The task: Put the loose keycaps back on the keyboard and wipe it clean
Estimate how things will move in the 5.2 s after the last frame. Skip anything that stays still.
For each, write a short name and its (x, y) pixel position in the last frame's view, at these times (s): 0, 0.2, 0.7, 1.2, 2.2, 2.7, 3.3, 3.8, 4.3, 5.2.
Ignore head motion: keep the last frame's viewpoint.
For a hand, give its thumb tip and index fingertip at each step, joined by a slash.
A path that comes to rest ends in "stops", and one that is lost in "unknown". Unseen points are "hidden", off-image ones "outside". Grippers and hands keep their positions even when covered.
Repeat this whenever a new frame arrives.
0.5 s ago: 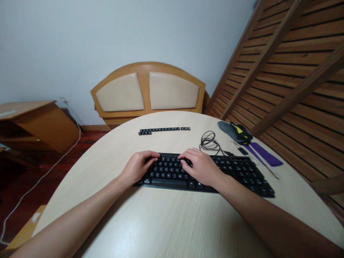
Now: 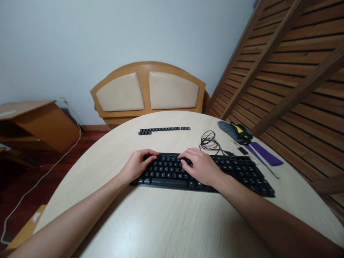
black keycap: (150, 133) (150, 133) (150, 133) (150, 133) (150, 133) (150, 133) (150, 133) (150, 132) (150, 132) (149, 143)
left hand: (156, 157)/(159, 156) (156, 156)/(159, 157) (159, 160)/(162, 158) (158, 158)/(161, 157) (158, 159)/(161, 157) (158, 160)/(160, 161) (158, 162)/(159, 163) (149, 140)/(151, 135) (149, 136)/(153, 131) (149, 141)/(153, 140)

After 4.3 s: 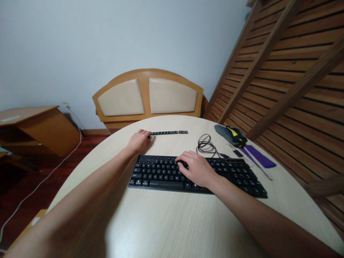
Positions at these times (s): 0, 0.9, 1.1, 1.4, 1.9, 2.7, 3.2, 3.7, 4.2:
black keycap: (149, 136) (147, 147) (145, 153) (150, 156) (151, 159) (151, 160) stops
left hand: (148, 139)/(152, 135) (148, 144)/(151, 143) (148, 153)/(148, 150) (150, 157)/(153, 154) (151, 161)/(154, 159) (151, 162)/(155, 160) (151, 162)/(155, 162) (150, 161)/(154, 162) (146, 164)/(154, 163)

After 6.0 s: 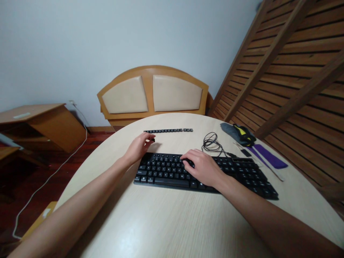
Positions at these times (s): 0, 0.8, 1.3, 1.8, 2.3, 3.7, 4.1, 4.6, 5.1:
black keycap: (153, 140) (151, 157) (153, 159) (153, 159) (151, 159) hidden hidden hidden hidden
black keycap: (147, 135) (147, 135) (147, 135) (147, 135) (147, 135) (148, 154) (147, 157) stops
left hand: (152, 142)/(155, 139) (151, 159)/(154, 157) (152, 159)/(155, 160) (151, 169)/(158, 163) (151, 158)/(154, 158) (148, 155)/(151, 154) (147, 158)/(150, 158) (147, 158)/(151, 159) (148, 159)/(152, 160)

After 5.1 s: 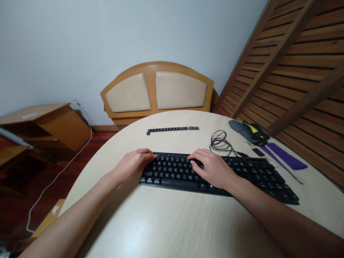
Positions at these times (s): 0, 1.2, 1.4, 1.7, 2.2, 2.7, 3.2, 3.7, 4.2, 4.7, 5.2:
black keycap: (148, 133) (148, 133) (148, 134) (148, 135) (149, 153) (147, 156) stops
left hand: (154, 159)/(157, 160) (148, 140)/(149, 136) (147, 137)/(150, 132) (146, 138)/(150, 136) (150, 154)/(152, 153) (146, 157)/(151, 157) (146, 158)/(153, 159) (147, 158)/(149, 160) (148, 158)/(147, 162) (145, 161)/(145, 167) (145, 144)/(146, 141)

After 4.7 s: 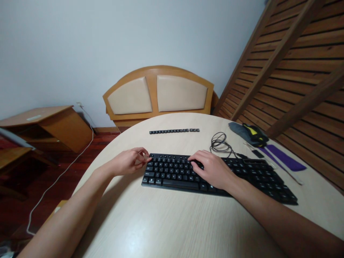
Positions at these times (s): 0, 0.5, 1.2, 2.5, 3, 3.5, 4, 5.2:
black keycap: (151, 133) (151, 133) (150, 133) (152, 153) (152, 154) (152, 154) (152, 154) (143, 155)
left hand: (147, 162)/(147, 169) (147, 146)/(148, 143) (150, 135)/(151, 134) (152, 153)/(153, 154) (152, 155)/(154, 155) (154, 154)/(153, 157) (154, 155)/(155, 157) (179, 176)/(180, 159)
right hand: (193, 162)/(189, 162) (193, 162)/(188, 162) (194, 163)/(189, 163) (193, 162)/(189, 163) (193, 162)/(189, 162) (194, 162)/(189, 163) (190, 180)/(180, 167) (194, 144)/(192, 142)

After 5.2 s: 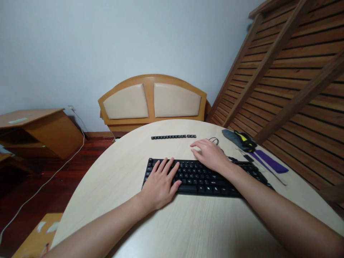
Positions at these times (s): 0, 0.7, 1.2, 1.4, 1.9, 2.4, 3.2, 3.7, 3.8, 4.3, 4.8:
black keycap: (195, 136) (195, 136) (221, 155) (221, 160) (223, 162) (223, 163) hidden hidden hidden hidden hidden
black keycap: (191, 136) (191, 136) (191, 136) (191, 136) (191, 136) (191, 136) (191, 136) (191, 137) (191, 138) (193, 152) (218, 160)
black keycap: (188, 136) (188, 136) (188, 136) (188, 136) (188, 136) (188, 136) (188, 136) (189, 137) (189, 139) (189, 153) (189, 153)
left hand: (180, 181)/(181, 164) (177, 180)/(171, 166) (192, 200)/(198, 182) (189, 199)/(198, 183) stops
right hand: (193, 149)/(190, 148) (197, 137)/(197, 137) (221, 157)/(220, 158) (223, 162)/(221, 165) (225, 164)/(223, 165) (226, 164)/(223, 164) (199, 142)/(197, 139) (190, 141)/(190, 138) (191, 141)/(190, 139) (193, 154)/(189, 149) (220, 163)/(214, 162)

